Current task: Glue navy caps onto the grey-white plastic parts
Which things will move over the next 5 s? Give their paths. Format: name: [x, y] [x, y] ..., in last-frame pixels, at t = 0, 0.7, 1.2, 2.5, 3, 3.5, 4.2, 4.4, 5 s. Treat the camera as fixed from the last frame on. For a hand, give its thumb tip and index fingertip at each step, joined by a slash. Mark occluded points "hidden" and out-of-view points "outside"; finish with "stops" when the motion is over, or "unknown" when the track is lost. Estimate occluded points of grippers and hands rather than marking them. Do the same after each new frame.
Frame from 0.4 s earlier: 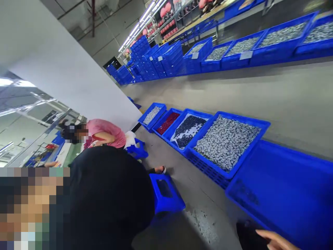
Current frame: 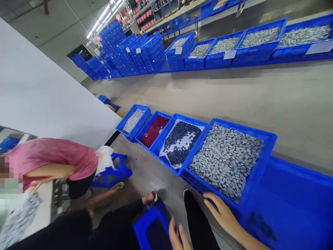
right hand: [208, 201]/[206, 197] [179, 151]/[179, 151] [178, 149]/[177, 150] unknown

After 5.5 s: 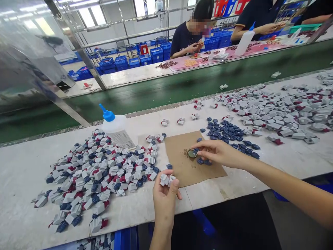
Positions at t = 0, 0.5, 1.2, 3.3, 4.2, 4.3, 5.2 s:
grey-white plastic part: [167, 180] [169, 175] [179, 184] hidden hidden hidden hidden
navy cap: [194, 149] [188, 153] [189, 172] hidden hidden hidden hidden
grey-white plastic part: [224, 87] [224, 87] [224, 87] [178, 113] [163, 169] [164, 169] [171, 168]
left hand: [176, 176]/[171, 173] [173, 176]/[172, 171] [185, 187]/[182, 177] unknown
right hand: [197, 153]/[189, 149] [197, 155]/[190, 156] [194, 174]/[189, 173] [186, 107]/[186, 103] [222, 148]/[217, 149] [225, 146]/[218, 149] [194, 153]/[189, 152]

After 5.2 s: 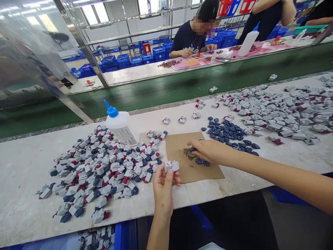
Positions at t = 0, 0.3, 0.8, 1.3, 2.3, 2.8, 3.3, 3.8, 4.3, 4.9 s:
grey-white plastic part: [172, 166] [174, 165] [181, 172] [190, 180] [188, 171] [187, 172] hidden hidden hidden hidden
navy cap: [193, 149] [190, 153] [191, 155] [192, 169] [197, 170] [194, 173] hidden hidden hidden hidden
grey-white plastic part: [213, 90] [213, 90] [213, 90] [213, 90] [213, 90] [213, 90] [170, 93] [169, 92] [194, 169] [170, 174]
left hand: [172, 168]/[171, 163] [175, 169]/[173, 161] [181, 174]/[183, 172] [192, 182]/[190, 173] [187, 176]/[181, 168] [188, 179]/[183, 173] [158, 161]/[153, 152] [155, 159]/[142, 149] [188, 169]/[182, 162] [168, 171]/[165, 165]
right hand: [194, 151]/[190, 150] [192, 153]/[192, 155] [192, 153]/[190, 153] [198, 170]/[191, 168] [202, 174]/[196, 170] [195, 178]/[195, 178] [165, 100]/[165, 97] [167, 100]/[164, 93] [223, 142]/[219, 129] [218, 135]/[213, 133]

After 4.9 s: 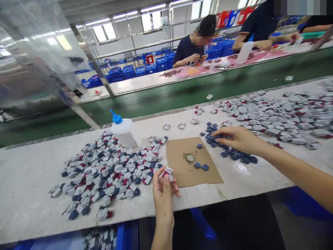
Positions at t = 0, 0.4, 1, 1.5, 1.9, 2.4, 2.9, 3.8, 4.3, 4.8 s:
grey-white plastic part: [166, 174] [159, 179] [154, 182] [156, 180] [161, 183] [171, 185] [169, 183] [170, 184] [164, 181] [174, 190]
navy cap: [212, 138] [190, 152] [192, 154] [191, 155] [188, 158] [187, 160] [182, 179] [182, 185] [189, 171] [186, 188]
left hand: [166, 172]/[164, 168] [163, 176]/[166, 170] [163, 177]/[157, 168] [159, 180]/[163, 172] [163, 183]/[163, 179] [179, 187]/[174, 182] [179, 188]/[174, 183] [178, 194]/[172, 187] [165, 194]/[166, 192] [169, 207]/[167, 210]
right hand: [214, 140]/[210, 137] [189, 157]/[187, 154] [192, 158]/[190, 155] [194, 155]/[190, 155] [190, 156]/[187, 157] [190, 161]/[185, 159] [186, 182]/[183, 180] [187, 188]/[186, 191] [187, 172]/[192, 170] [183, 192]/[189, 188]

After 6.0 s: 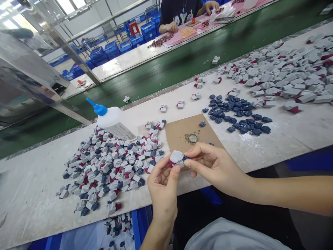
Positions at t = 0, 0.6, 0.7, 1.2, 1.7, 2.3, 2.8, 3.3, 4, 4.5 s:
grey-white plastic part: [176, 158] [165, 154] [164, 155] hidden hidden hidden hidden hidden hidden hidden
navy cap: [186, 159] [170, 148] [168, 149] hidden hidden hidden hidden hidden hidden hidden
grey-white plastic part: [126, 99] [126, 99] [126, 99] [126, 99] [126, 99] hidden hidden [44, 158] [172, 163] [181, 159]
grey-white plastic part: [216, 60] [216, 60] [216, 60] hidden hidden [182, 87] [194, 97] stops
navy cap: hidden hidden hidden hidden hidden hidden hidden hidden [223, 133] [195, 137]
left hand: [178, 166]/[171, 156] [175, 154]/[165, 146] [173, 154]/[165, 149] [155, 152]/[154, 150] [91, 137]/[87, 131] [103, 108]/[100, 109] unknown
right hand: [182, 165]/[186, 161] [172, 136]/[174, 142] [174, 127]/[176, 134] [187, 73]/[193, 65] [181, 74]/[186, 70] [175, 86]/[174, 85] [212, 102]/[211, 102] [226, 111]/[214, 112] [226, 139]/[214, 134] [198, 137]/[192, 136]

